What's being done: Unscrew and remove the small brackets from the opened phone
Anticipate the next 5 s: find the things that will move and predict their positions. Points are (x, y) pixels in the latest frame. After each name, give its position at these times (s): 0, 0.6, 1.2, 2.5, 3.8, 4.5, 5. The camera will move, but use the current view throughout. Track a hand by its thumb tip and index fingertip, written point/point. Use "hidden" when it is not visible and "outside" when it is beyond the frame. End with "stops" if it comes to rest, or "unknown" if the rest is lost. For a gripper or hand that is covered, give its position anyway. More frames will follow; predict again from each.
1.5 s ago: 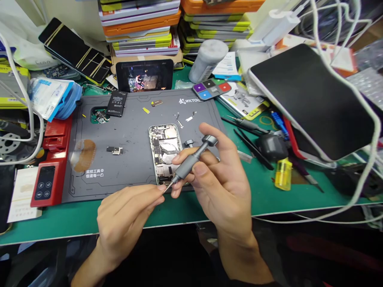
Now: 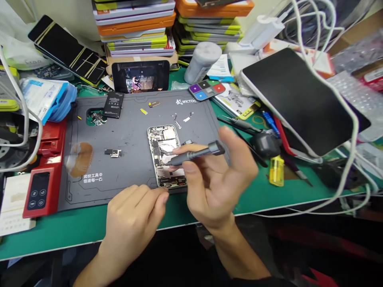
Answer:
gray precision screwdriver: (191, 155) (178, 157) (180, 157) (188, 159) (193, 162) stops
left hand: (161, 194)/(165, 198) (163, 195)/(165, 203) (162, 193)/(163, 204) (163, 192)/(165, 197) (159, 192)/(165, 190) stops
right hand: (184, 167)/(226, 132) (172, 168)/(189, 141) (173, 168)/(188, 140) (180, 170)/(209, 139) (192, 168)/(211, 131) (190, 168)/(211, 131) (192, 168)/(217, 130)

